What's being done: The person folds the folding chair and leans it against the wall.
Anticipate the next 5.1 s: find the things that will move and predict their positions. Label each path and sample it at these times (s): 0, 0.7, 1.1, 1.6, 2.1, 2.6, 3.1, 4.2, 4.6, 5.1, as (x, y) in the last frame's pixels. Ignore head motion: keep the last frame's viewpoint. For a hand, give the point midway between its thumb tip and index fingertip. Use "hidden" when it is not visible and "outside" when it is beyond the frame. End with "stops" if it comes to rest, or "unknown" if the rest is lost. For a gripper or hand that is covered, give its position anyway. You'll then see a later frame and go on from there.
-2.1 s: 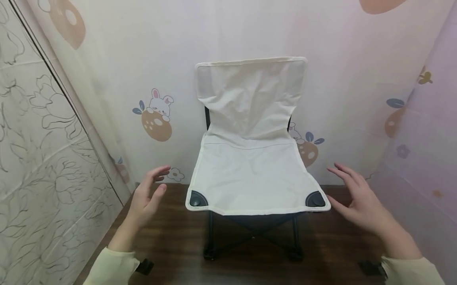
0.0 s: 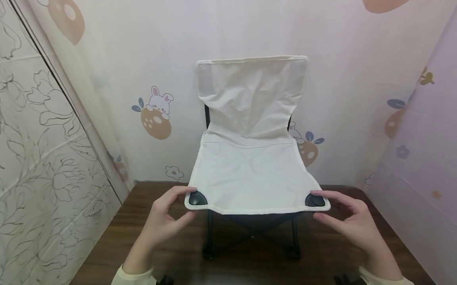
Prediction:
right hand: (324, 207) (325, 209) (320, 209) (320, 208) (319, 209) (318, 207) (317, 206) (315, 203) stops

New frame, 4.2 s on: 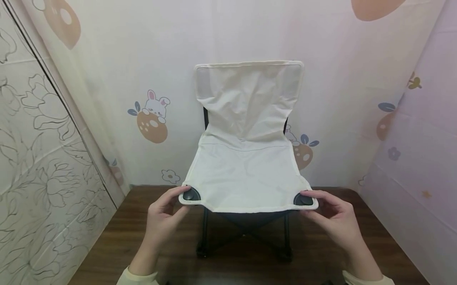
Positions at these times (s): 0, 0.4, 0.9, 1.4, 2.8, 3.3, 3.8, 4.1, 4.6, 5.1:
left hand: (195, 198) (195, 197) (197, 197) (198, 195) (200, 193) (201, 193) (201, 192) stops
right hand: (311, 204) (312, 203) (312, 202) (310, 201) (308, 198) (306, 198) (306, 197) (306, 197) stops

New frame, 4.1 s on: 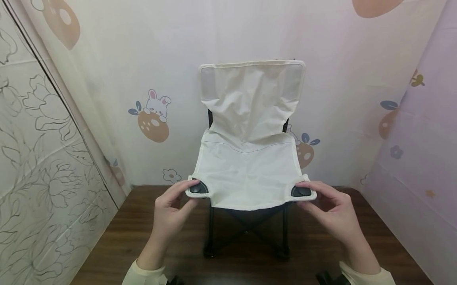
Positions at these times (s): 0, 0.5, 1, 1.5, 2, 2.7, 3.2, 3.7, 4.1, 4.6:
right hand: (308, 196) (308, 195) (306, 193) (304, 192) (305, 192) (303, 190) (303, 189) stops

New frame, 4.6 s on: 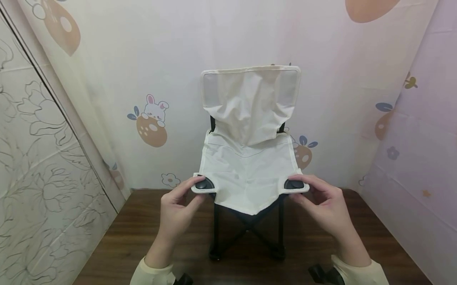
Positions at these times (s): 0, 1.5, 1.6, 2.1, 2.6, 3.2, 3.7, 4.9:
left hand: (210, 188) (212, 186) (212, 186) (213, 185) (214, 183) (214, 182) stops
right hand: (300, 190) (298, 188) (297, 188) (296, 186) (295, 186) (294, 184) (292, 183) (289, 181)

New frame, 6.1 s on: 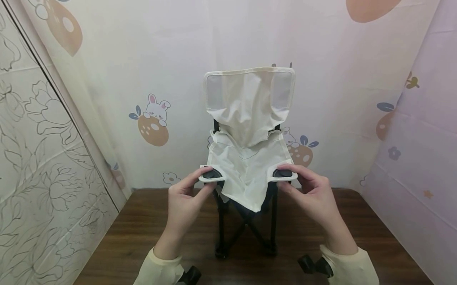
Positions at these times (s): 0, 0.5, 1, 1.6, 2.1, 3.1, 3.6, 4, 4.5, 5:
left hand: (219, 177) (220, 176) (221, 176) (222, 175) (221, 175) (224, 174) (224, 173) stops
right hand: (288, 178) (286, 177) (285, 177) (284, 176) (283, 176) (282, 174) (280, 173) (280, 172) stops

